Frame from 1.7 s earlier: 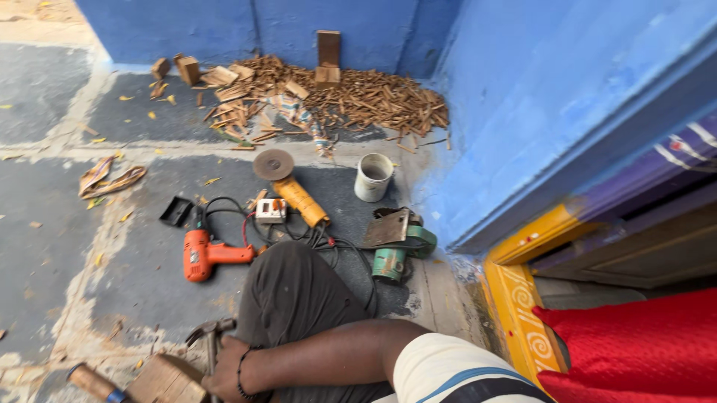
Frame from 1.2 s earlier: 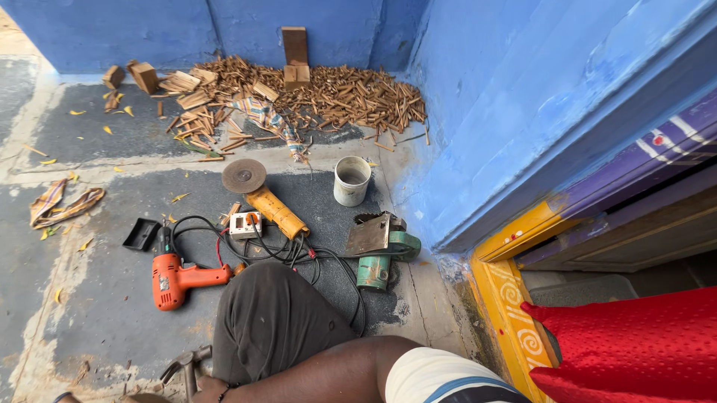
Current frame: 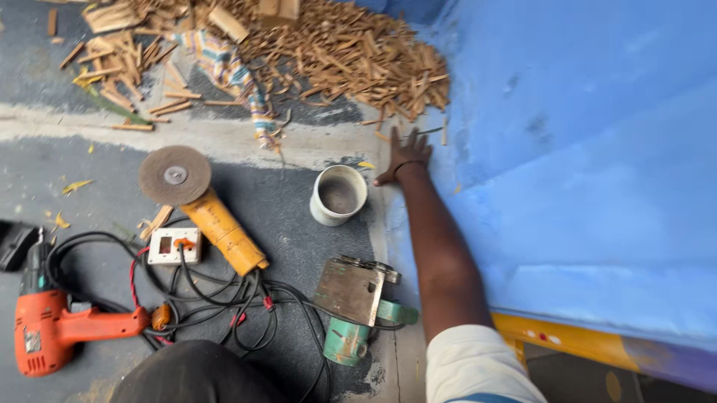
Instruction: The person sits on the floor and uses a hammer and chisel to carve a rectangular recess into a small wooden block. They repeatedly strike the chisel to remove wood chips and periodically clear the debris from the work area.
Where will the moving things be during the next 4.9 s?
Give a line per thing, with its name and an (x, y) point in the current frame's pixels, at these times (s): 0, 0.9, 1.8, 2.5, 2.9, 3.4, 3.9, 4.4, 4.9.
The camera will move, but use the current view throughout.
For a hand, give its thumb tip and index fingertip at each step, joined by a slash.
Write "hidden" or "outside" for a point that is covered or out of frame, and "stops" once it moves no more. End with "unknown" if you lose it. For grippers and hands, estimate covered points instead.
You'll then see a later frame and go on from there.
small wooden stick: hidden (375, 125) hidden outside outside outside outside outside outside
left hand: (197, 360)/(176, 365) (179, 389)/(153, 395) outside outside outside outside outside outside outside
right hand: (376, 187)/(394, 127) (381, 144)/(386, 119) outside outside outside outside/(67, 396) outside outside outside

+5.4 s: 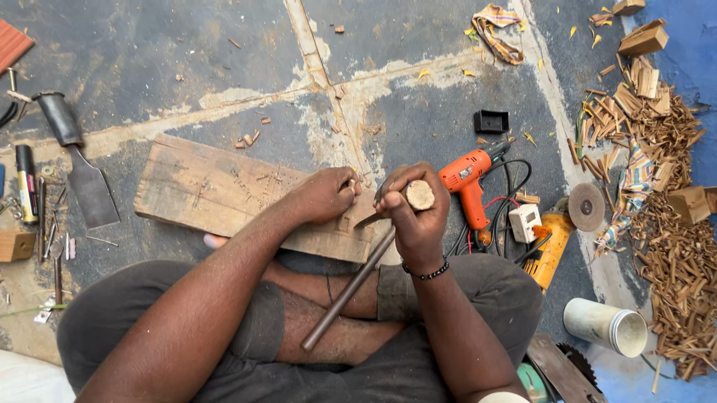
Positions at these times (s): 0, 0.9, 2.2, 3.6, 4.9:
right hand: (389, 194)/(396, 189) (400, 196)/(398, 198) (392, 197)/(388, 203) (403, 189)/(402, 195) (424, 209)/(413, 209)

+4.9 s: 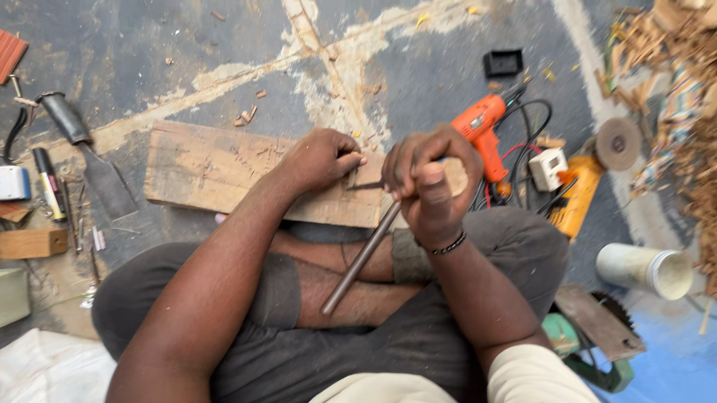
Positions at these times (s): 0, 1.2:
wooden-handled chisel: (403, 181) (390, 189)
right hand: (425, 169)/(417, 171) (405, 168)/(401, 176)

